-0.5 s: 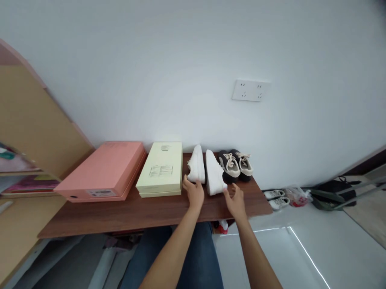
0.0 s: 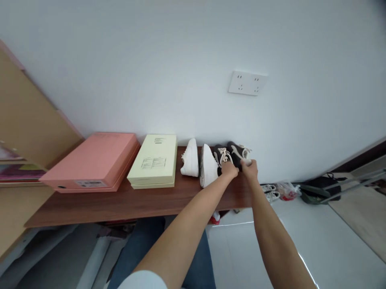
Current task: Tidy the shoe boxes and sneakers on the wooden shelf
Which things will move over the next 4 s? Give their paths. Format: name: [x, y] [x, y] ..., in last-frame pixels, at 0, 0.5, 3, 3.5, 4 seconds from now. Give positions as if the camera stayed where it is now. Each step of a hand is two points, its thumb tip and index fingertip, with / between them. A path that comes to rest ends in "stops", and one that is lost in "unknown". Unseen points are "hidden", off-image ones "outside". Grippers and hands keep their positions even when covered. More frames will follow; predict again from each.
black sneaker with cream stripe: [223, 160] [225, 158] [211, 165] stops
black sneaker with cream stripe: [239, 154] [240, 157] [222, 159] stops
right hand: [242, 162]/[247, 163] [247, 165]/[249, 166] [103, 166]/[128, 165] [103, 169]/[125, 166] [104, 169]/[122, 163]

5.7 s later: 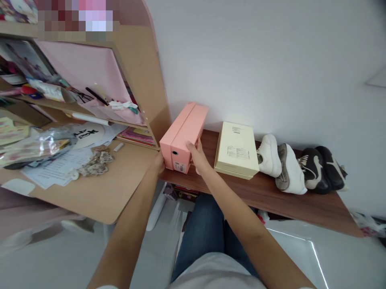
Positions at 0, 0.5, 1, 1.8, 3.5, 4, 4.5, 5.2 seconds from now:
pale yellow shoe box: [236, 149] [236, 149] [236, 149] [236, 149] [235, 149] [237, 149] [232, 142] [231, 144]

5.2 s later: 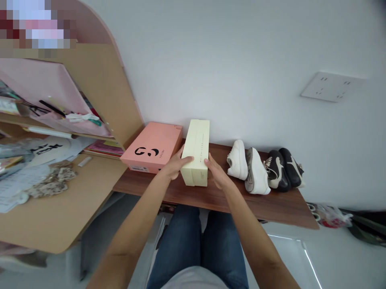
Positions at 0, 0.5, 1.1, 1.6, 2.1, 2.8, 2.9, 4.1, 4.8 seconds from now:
pale yellow shoe box: [196, 152] [199, 155] [210, 155] [204, 157] [202, 157] [200, 155] [200, 155] stops
left hand: [195, 159]/[191, 143] [193, 158]/[193, 148] [192, 170]/[194, 171] [186, 164]/[188, 159] [184, 163]/[184, 156] [183, 163]/[182, 156] [183, 163]/[182, 156] [235, 181]/[234, 166] [244, 172]/[237, 167]
right hand: [206, 160]/[209, 152] [209, 163]/[206, 155] [231, 166]/[230, 158] [226, 168]/[218, 164] [216, 173]/[213, 165] [213, 174]/[212, 165] [212, 173]/[212, 165] [280, 189]/[276, 182] [258, 186]/[259, 181]

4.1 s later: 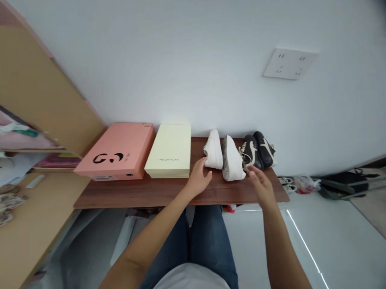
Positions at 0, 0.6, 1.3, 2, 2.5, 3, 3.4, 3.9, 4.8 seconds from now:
white sneaker: [213, 150] [216, 148] [207, 147] [205, 147] [206, 147] [206, 152] stops
white sneaker: [233, 160] [232, 158] [227, 149] [222, 149] stops
black sneaker with cream stripe: [251, 153] [251, 153] [251, 153] [251, 153] [251, 153] [251, 152] [247, 150] [247, 146] [245, 147]
left hand: [209, 173]/[207, 158] [220, 162]/[213, 158] [216, 167]/[215, 159] [212, 169]/[213, 160] [221, 161]/[223, 155] [257, 173]/[249, 165] [259, 169]/[253, 166] [257, 167]/[254, 161] [254, 166]/[252, 161]
right hand: [251, 174]/[249, 167] [232, 174]/[235, 168] [226, 167]/[227, 160] [221, 168]/[222, 161] [229, 161]/[228, 156] [269, 159]/[272, 158] [262, 157]/[266, 156] [261, 163]/[264, 160] [258, 164]/[260, 161]

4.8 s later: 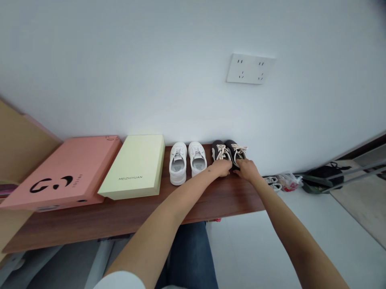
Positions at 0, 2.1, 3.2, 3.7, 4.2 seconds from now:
pink shoe box: [65, 173] [54, 173] [71, 175] stops
pale yellow shoe box: [134, 166] [134, 166] [138, 166] [142, 175] [137, 171]
left hand: [230, 175]/[229, 168] [35, 196]/outside unknown
right hand: [235, 171]/[237, 168] [70, 223]/[82, 219] [151, 185]/[156, 177] [162, 182]/[166, 172] [157, 186]/[157, 181]

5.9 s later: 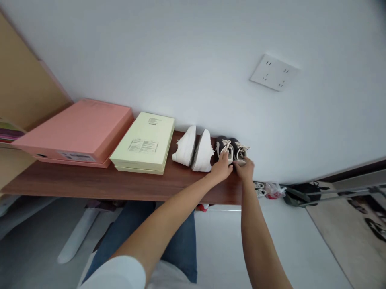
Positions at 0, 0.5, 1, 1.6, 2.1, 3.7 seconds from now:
black sneaker with cream stripe: [239, 152] [242, 151] [240, 153] [219, 153] stops
right hand: [236, 162]/[245, 159] [248, 160]/[251, 163] [247, 170]/[253, 169] [158, 220]/[154, 226] [146, 155]/[154, 149] [91, 134]/[127, 137]

